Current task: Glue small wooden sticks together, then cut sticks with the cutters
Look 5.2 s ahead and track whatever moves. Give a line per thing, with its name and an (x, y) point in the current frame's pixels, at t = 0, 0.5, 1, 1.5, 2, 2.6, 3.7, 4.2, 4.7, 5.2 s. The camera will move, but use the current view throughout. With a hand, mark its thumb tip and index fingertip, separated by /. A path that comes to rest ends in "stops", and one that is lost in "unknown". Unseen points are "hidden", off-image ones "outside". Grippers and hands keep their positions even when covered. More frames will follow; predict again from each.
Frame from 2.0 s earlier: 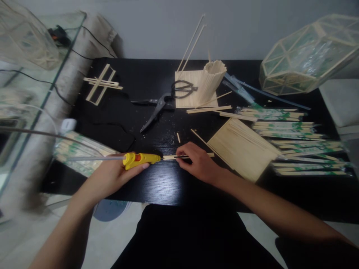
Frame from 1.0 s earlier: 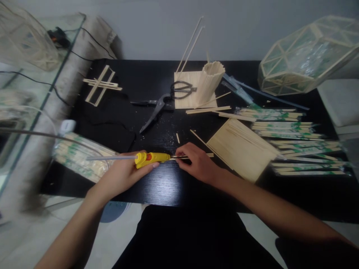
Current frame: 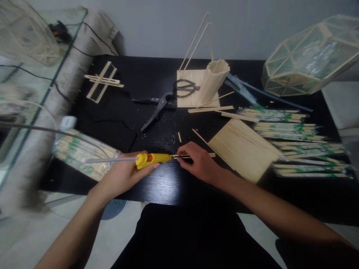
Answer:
yellow hot glue gun: (151, 159) (141, 159) (143, 159) (151, 158) (143, 157) (142, 158) (151, 177) (166, 180) (166, 181) (168, 182)
left hand: (156, 165)/(151, 168) (147, 166)/(144, 165) (148, 166)/(146, 165) (156, 163)/(151, 165) (148, 164)/(146, 163) (147, 165)/(146, 163) (149, 180)/(152, 171) (157, 187)/(162, 178) (156, 188)/(163, 177) (158, 191)/(170, 178)

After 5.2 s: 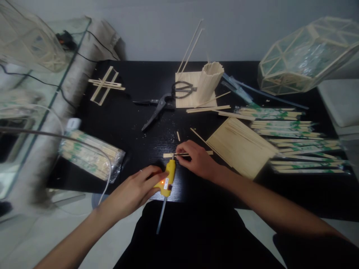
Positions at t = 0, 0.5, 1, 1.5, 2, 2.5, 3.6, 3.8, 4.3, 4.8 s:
yellow hot glue gun: (167, 179) (167, 179) (163, 179) (160, 179) (159, 180) (147, 141) (151, 106) stops
left hand: (158, 187)/(169, 175) (158, 189)/(168, 178) (154, 189)/(163, 178) (148, 190)/(158, 179) (146, 190)/(156, 181) (145, 154)/(141, 141) (152, 127)/(154, 124) (163, 153)/(163, 149) (164, 157)/(166, 155) (164, 158)/(167, 156)

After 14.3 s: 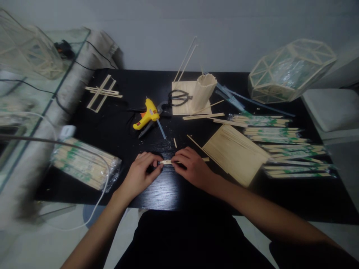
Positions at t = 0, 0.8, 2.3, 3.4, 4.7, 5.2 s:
narrow glued wooden stick assembly: (183, 161) (184, 161) (186, 163) (203, 163) stops
left hand: (161, 164)/(162, 163) (161, 164)/(163, 161) (164, 166)/(163, 159) (199, 148)/(193, 151) stops
right hand: (173, 162)/(171, 163) (173, 162)/(171, 164) (174, 162)/(171, 164) (195, 153)/(193, 154) (194, 153)/(194, 155) (194, 154)/(194, 156)

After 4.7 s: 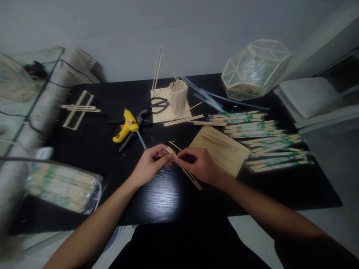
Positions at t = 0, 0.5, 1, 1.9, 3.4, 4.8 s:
narrow glued wooden stick assembly: (185, 169) (185, 169) (184, 170) (183, 169) (180, 165) (172, 175)
left hand: (176, 155)/(174, 157) (177, 155)/(174, 158) (174, 153)/(171, 155) (170, 147)/(169, 158) (172, 149)/(167, 160) (168, 146)/(167, 157)
right hand: (174, 160)/(175, 161) (174, 162)/(175, 163) (174, 163)/(175, 164) (173, 162)/(174, 164) (172, 162)/(175, 168) (212, 139)/(212, 135)

